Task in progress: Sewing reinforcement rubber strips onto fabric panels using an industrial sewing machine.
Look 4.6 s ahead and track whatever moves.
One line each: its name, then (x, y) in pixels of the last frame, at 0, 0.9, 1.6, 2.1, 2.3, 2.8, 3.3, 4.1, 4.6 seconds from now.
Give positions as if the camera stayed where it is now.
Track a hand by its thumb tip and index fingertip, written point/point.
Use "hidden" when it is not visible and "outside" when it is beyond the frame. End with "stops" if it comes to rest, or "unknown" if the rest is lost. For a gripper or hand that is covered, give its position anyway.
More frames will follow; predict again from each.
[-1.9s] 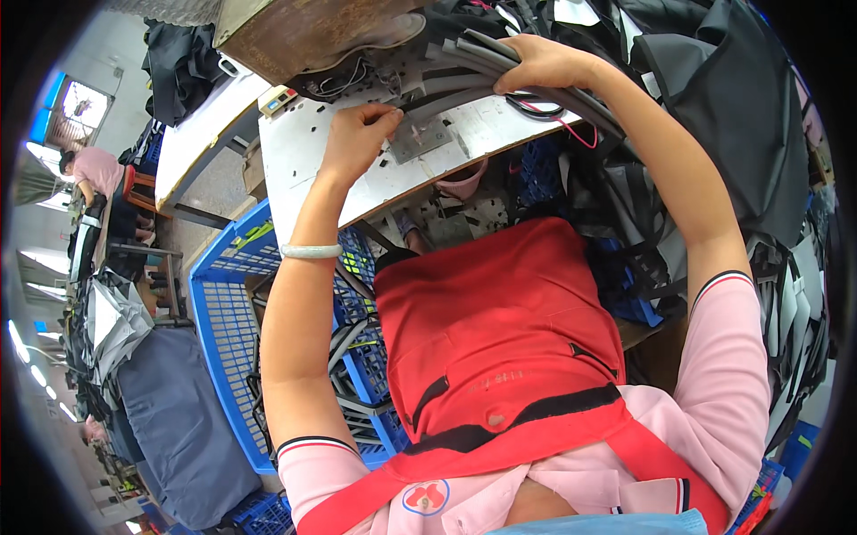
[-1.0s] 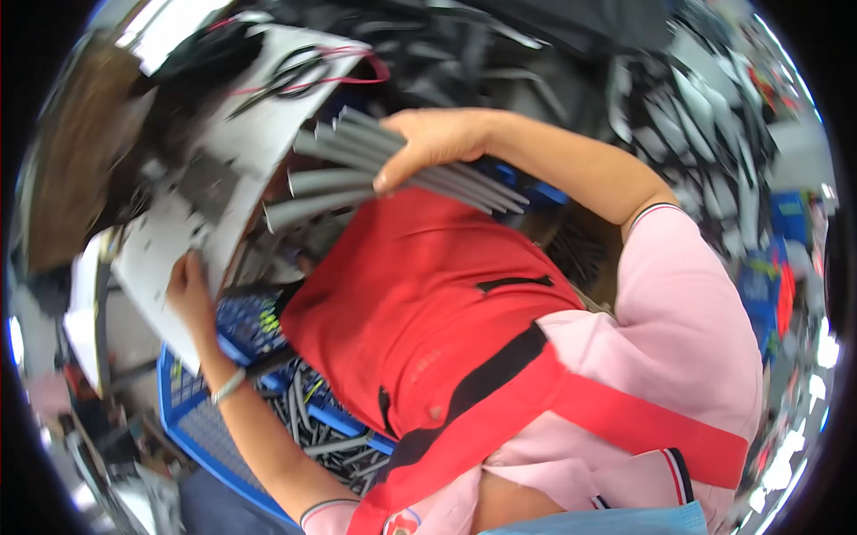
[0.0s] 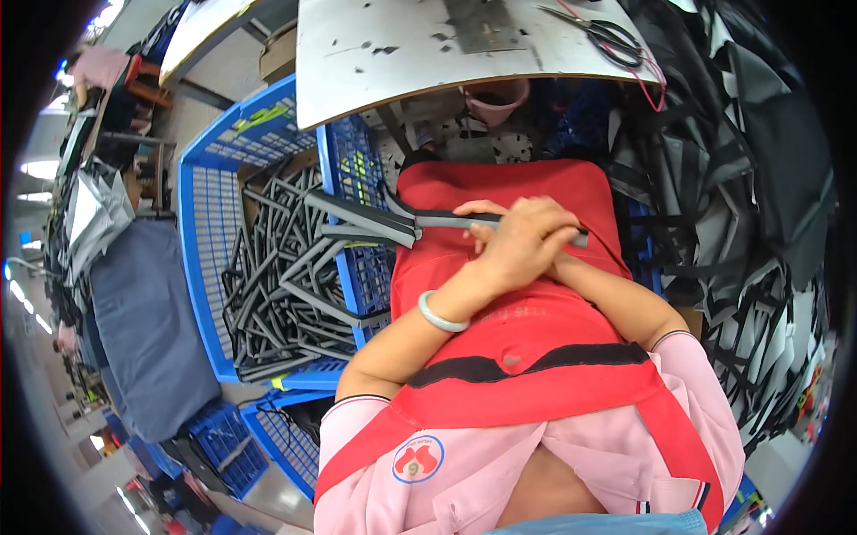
gray rubber strips with black backing: (462, 221) (472, 159) (484, 185) (538, 172) (552, 169) (512, 168) (526, 87) (511, 3) (524, 79)
left hand: (562, 230)/(567, 219) (418, 229)/(411, 226) (306, 229)/(308, 216) (345, 209)/(345, 181) (473, 163)/(478, 156) (511, 156)/(516, 161) (501, 80)/(493, 78) outside (505, 32)/(495, 33)
right hand: (479, 232)/(470, 204) (534, 168)/(523, 158) (743, 133)/(727, 114) (634, 149)/(614, 142) (616, 150)/(596, 145) (562, 206)/(550, 170) (545, 96)/(550, 78) (520, 11)/outside (484, 106)/(482, 103)

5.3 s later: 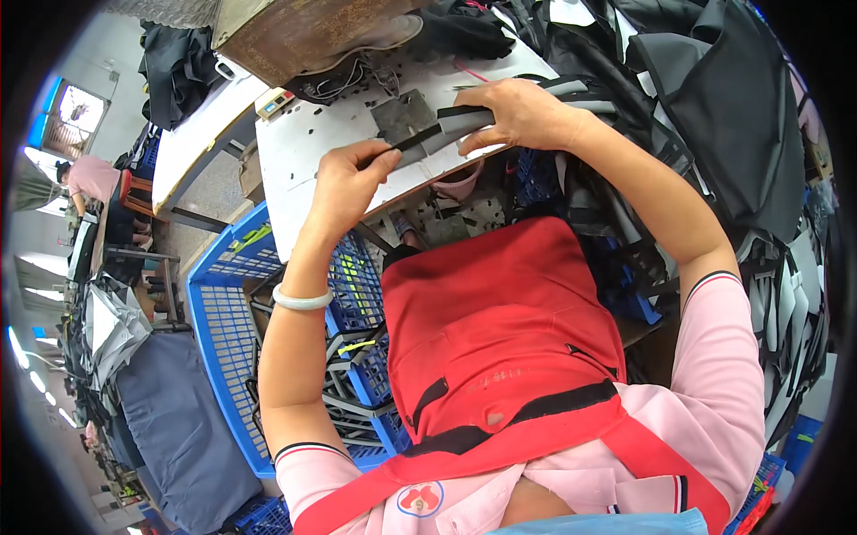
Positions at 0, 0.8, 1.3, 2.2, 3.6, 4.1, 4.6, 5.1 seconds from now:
gray rubber strips with black backing: (462, 122) (442, 86) (445, 130) (461, 94) (443, 162) (462, 91) (463, 75) (456, 169)
left hand: (399, 157)/(398, 163) (377, 117)/(380, 124) (371, 135)/(370, 138) (391, 132)/(388, 133) (404, 168)/(408, 183) (397, 128)/(394, 132) (389, 111)/(389, 115) (402, 126)/(398, 131)
right hand: (463, 147)/(465, 104) (442, 109)/(442, 65) (442, 145)/(441, 122) (464, 121)/(454, 70) (462, 177)/(442, 148) (474, 112)/(461, 62) (465, 98)/(457, 48) (457, 166)/(437, 147)

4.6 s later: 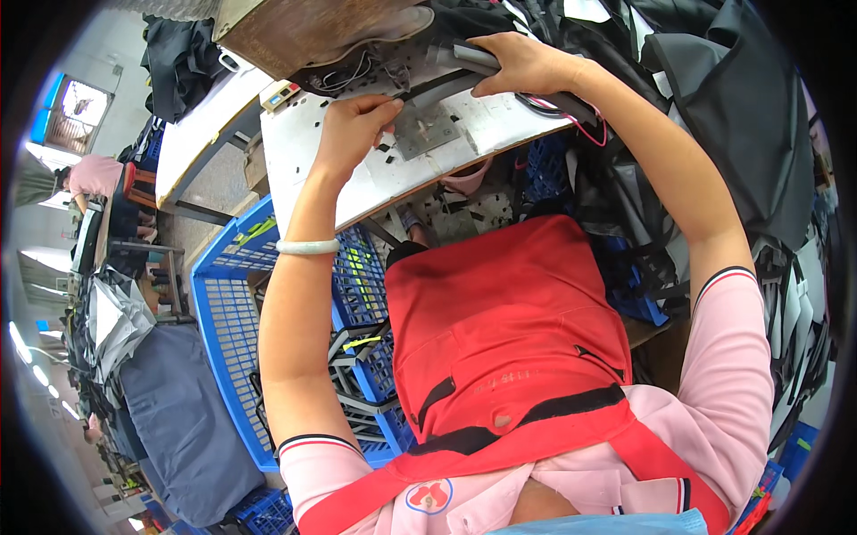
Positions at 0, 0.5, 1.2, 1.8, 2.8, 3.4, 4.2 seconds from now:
gray rubber strips with black backing: (475, 70) (466, 166) (482, 100) (487, 73) (479, 85) (486, 88) (484, 72)
left hand: (399, 104)/(398, 108) (412, 120)/(407, 125) (406, 143)/(401, 144) (397, 117)/(396, 125) (419, 127)/(418, 133) (424, 148)/(421, 145) (413, 120)/(411, 123)
right hand: (477, 93)/(469, 41) (468, 163)/(448, 143) (505, 119)/(486, 68) (496, 96)/(485, 52) (493, 111)/(477, 72) (500, 115)/(484, 79) (492, 98)/(482, 63)

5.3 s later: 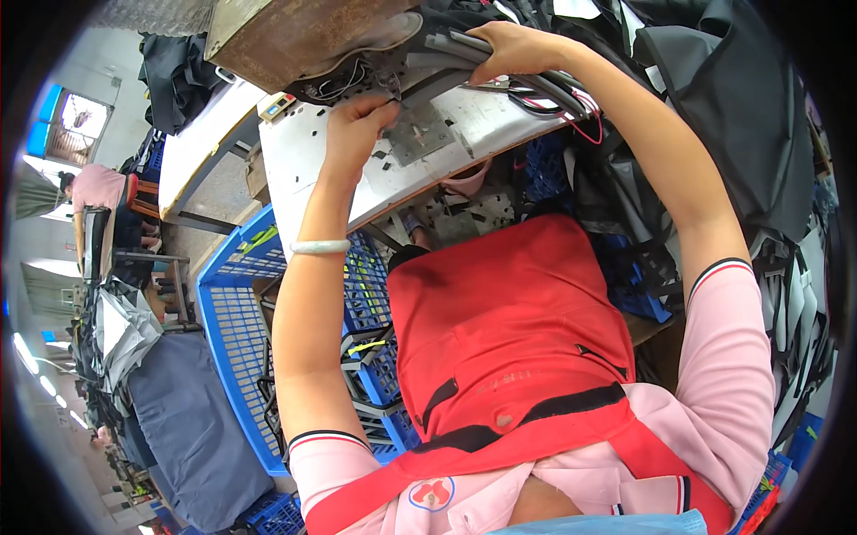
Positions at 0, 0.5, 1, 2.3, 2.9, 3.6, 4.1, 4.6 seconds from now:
gray rubber strips with black backing: (469, 59) (513, 57) (584, 247) hidden hidden hidden hidden hidden
black-handled scissors with pink cord: (530, 95) (530, 95) (530, 95) (461, 226) (464, 266) (516, 100) (524, 104) (524, 104)
gray rubber strips with black backing: hidden hidden hidden (414, 251) (421, 266) (433, 267) (411, 306) (456, 276)
left hand: (394, 107)/(397, 103) (352, 125)/(358, 125) (349, 178)/(349, 173) (415, 255)/(423, 250) (427, 267)/(434, 261) (432, 269)/(439, 266) (494, 273)/(491, 258) (446, 294)/(448, 294)
right hand: (476, 81)/(463, 54) (509, 81)/(500, 51) (586, 271)/(585, 242) (490, 245)/(487, 212) (495, 305)/(491, 248) (528, 111)/(526, 86) (477, 276)/(467, 266) (501, 315)/(492, 304)

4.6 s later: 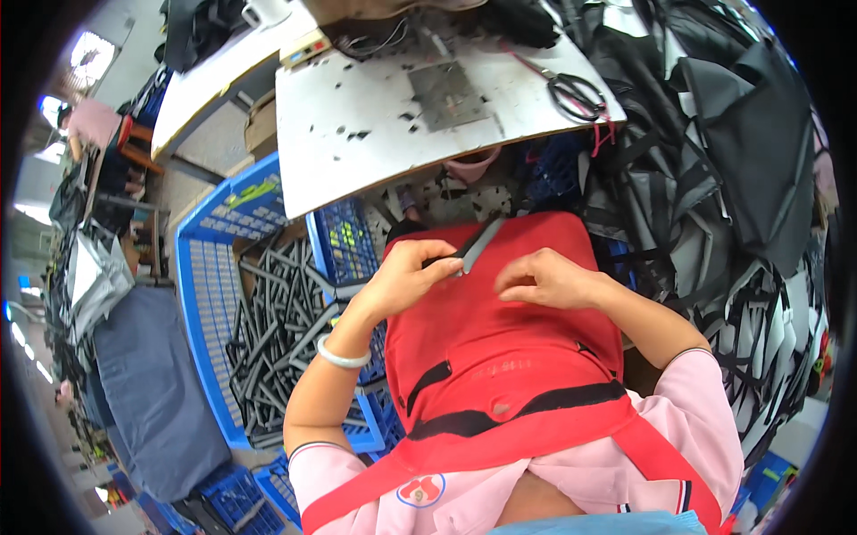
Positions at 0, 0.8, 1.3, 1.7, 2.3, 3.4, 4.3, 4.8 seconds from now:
gray rubber strips with black backing: (471, 250) (484, 90) (477, 75) (476, 53) (474, 168) (489, 67) (458, 185) (496, 88)
left hand: (460, 267)/(459, 268) (454, 97)/(447, 97) (443, 79)/(438, 84) (428, 63)/(426, 68) (477, 136)/(475, 147) (441, 77)/(436, 81) (469, 134)/(468, 143) (447, 101)/(439, 105)
right hand: (510, 298)/(501, 285) (508, 107)/(508, 84) (493, 86)/(489, 64) (491, 66)/(484, 42) (492, 170)/(486, 156) (494, 84)/(486, 46) (471, 188)/(466, 170) (509, 111)/(504, 77)

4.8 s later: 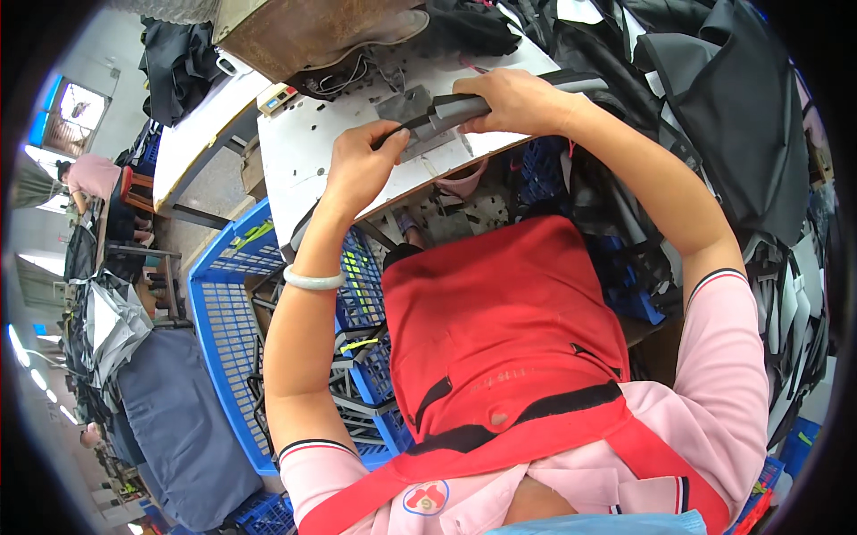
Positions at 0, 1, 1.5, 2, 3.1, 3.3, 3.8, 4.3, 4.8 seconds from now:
gray rubber strips with black backing: (453, 111) (436, 174) (464, 147) (457, 94) (442, 169) (469, 172) (470, 110) (464, 75) (471, 60)
left hand: (406, 134)/(402, 137) (410, 127)/(405, 135) (420, 176)/(424, 193) (409, 122)/(408, 128) (404, 120)/(399, 123) (464, 120)/(460, 129) (410, 153)/(409, 159) (400, 110)/(397, 113) (385, 96)/(390, 101)
right hand: (467, 132)/(460, 97) (453, 173)/(441, 157) (481, 166)/(470, 131) (472, 115)/(461, 70) (453, 177)/(439, 149) (420, 229)/(417, 220) (489, 138)/(475, 87) (477, 98)/(467, 62) (481, 86)/(473, 50)

